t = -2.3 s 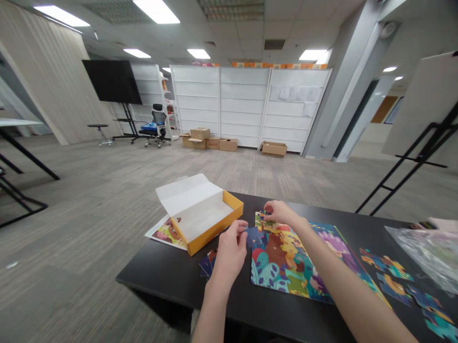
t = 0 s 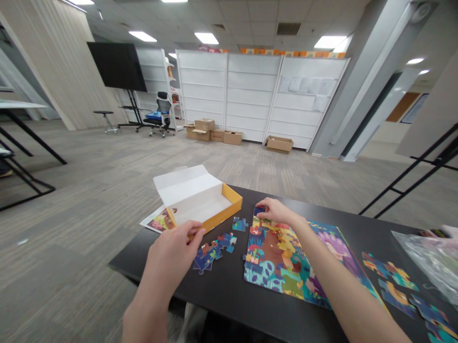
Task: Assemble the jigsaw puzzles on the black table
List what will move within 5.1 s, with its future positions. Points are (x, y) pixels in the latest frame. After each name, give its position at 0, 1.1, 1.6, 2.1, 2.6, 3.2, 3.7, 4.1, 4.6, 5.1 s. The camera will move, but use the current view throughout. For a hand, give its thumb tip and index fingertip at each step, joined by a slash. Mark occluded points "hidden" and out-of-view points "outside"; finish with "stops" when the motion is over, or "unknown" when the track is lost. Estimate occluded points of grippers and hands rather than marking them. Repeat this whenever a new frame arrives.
blue and green puzzle piece: (213, 251) (225, 229) (203, 245) stops
blue patterned puzzle piece: (227, 242) (227, 242) (227, 242) (227, 242) (227, 242) (235, 243) (232, 242) (235, 245) (255, 233) (308, 219)
left hand: (200, 231)/(201, 230) (233, 236)/(231, 237) (259, 252)/(256, 241) (274, 277)/(267, 251) (275, 277)/(268, 251) (229, 241)/(234, 232) (230, 248)/(231, 234) (229, 248)/(238, 231) (250, 235)/(247, 216) (265, 256)/(265, 245)
right hand: (258, 215)/(256, 208) (256, 228)/(247, 219) (274, 221)/(270, 217) (273, 223)/(269, 219) (274, 229)/(273, 221) (274, 231)/(272, 223) (269, 224)/(267, 218) (260, 223)/(259, 218) (253, 240)/(247, 228) (306, 215)/(303, 210)

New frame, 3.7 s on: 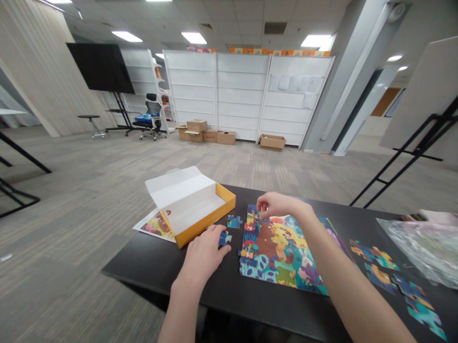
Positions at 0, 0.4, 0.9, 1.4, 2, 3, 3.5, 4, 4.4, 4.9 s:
blue patterned puzzle piece: (225, 238) (228, 240) (244, 227) (296, 211) (312, 223) stops
left hand: (225, 245)/(226, 232) (224, 245)/(233, 228) (244, 231)/(240, 212) (259, 250)/(259, 240) (262, 255)/(259, 245) (262, 255)/(259, 247) (261, 255)/(258, 247) (350, 305)/(331, 273) (352, 306)/(328, 264) (348, 304)/(326, 267)
right hand: (262, 220)/(260, 213) (253, 219)/(252, 214) (246, 235)/(240, 225) (297, 208)/(293, 204) (310, 238)/(306, 234) (310, 240)/(308, 236) (308, 239)/(309, 234) (311, 244)/(308, 235) (309, 235)/(308, 231) (307, 229)/(305, 229)

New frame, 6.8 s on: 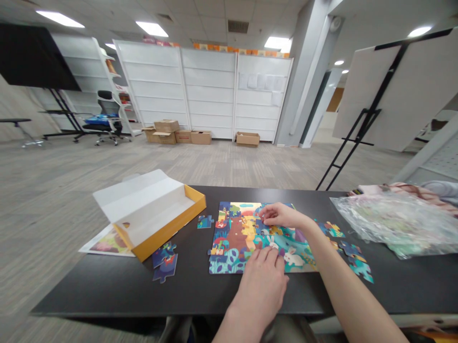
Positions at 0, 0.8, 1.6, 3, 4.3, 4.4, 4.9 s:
purple and red puzzle piece: (165, 268) (165, 268) (165, 268) (168, 262) (180, 263) (195, 253) (215, 233)
left hand: (289, 276)/(285, 260) (288, 276)/(285, 260) (289, 274)/(286, 262) (171, 265)/(160, 260) (192, 270)/(187, 254) (206, 263)/(199, 249) (223, 237)/(219, 229)
right hand: (263, 225)/(259, 219) (263, 229)/(258, 224) (264, 228)/(261, 223) (265, 210)/(265, 213) (260, 208)/(262, 212) (259, 209)/(260, 212) (215, 228)/(211, 225)

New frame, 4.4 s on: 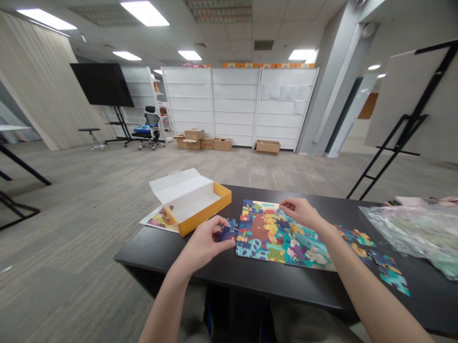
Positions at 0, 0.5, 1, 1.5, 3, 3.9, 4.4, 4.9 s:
purple and red puzzle piece: (226, 232) (241, 219) (244, 208) (246, 208) (249, 205) (249, 205) (245, 205) (245, 214)
left hand: (235, 242)/(228, 231) (248, 225)/(245, 218) (243, 227)/(240, 223) (258, 225)/(251, 216) stops
right hand: (280, 207)/(281, 211) (243, 215)/(239, 213) (247, 206)/(246, 204) (250, 207)/(245, 206) (253, 203)/(246, 202) (252, 203)/(247, 203) (246, 205)/(244, 200) (251, 201)/(248, 202)

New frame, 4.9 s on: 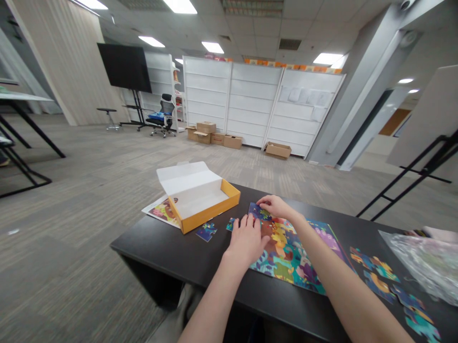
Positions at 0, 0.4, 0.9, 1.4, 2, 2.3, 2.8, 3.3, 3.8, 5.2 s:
blue and orange puzzle piece: hidden hidden (249, 244) (249, 243) (250, 240) (263, 230) (287, 216) (283, 221) (281, 221) (289, 220)
left hand: (267, 236)/(258, 221) (247, 225)/(245, 218) (218, 237)/(223, 227) (246, 250)/(250, 238) (249, 247)/(251, 234) (251, 230)/(253, 219) (261, 253)/(259, 245) stops
right hand: (260, 205)/(256, 206) (262, 202)/(257, 201) (287, 194)/(283, 195) (317, 223)/(310, 224) (284, 235)/(281, 229) (270, 234)/(266, 228) (284, 216)/(288, 212) (279, 221)/(282, 218) (278, 222)/(280, 222) (288, 217)/(287, 215)

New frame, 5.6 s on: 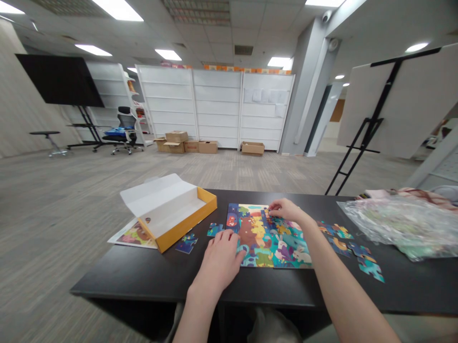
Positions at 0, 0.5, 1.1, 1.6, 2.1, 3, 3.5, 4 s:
right hand: (270, 214)/(269, 213) (273, 218)/(270, 213) (269, 216)/(266, 216) (272, 220)/(266, 218) (275, 212)/(273, 212) (343, 250)/(336, 241) (344, 249)/(336, 237) unknown

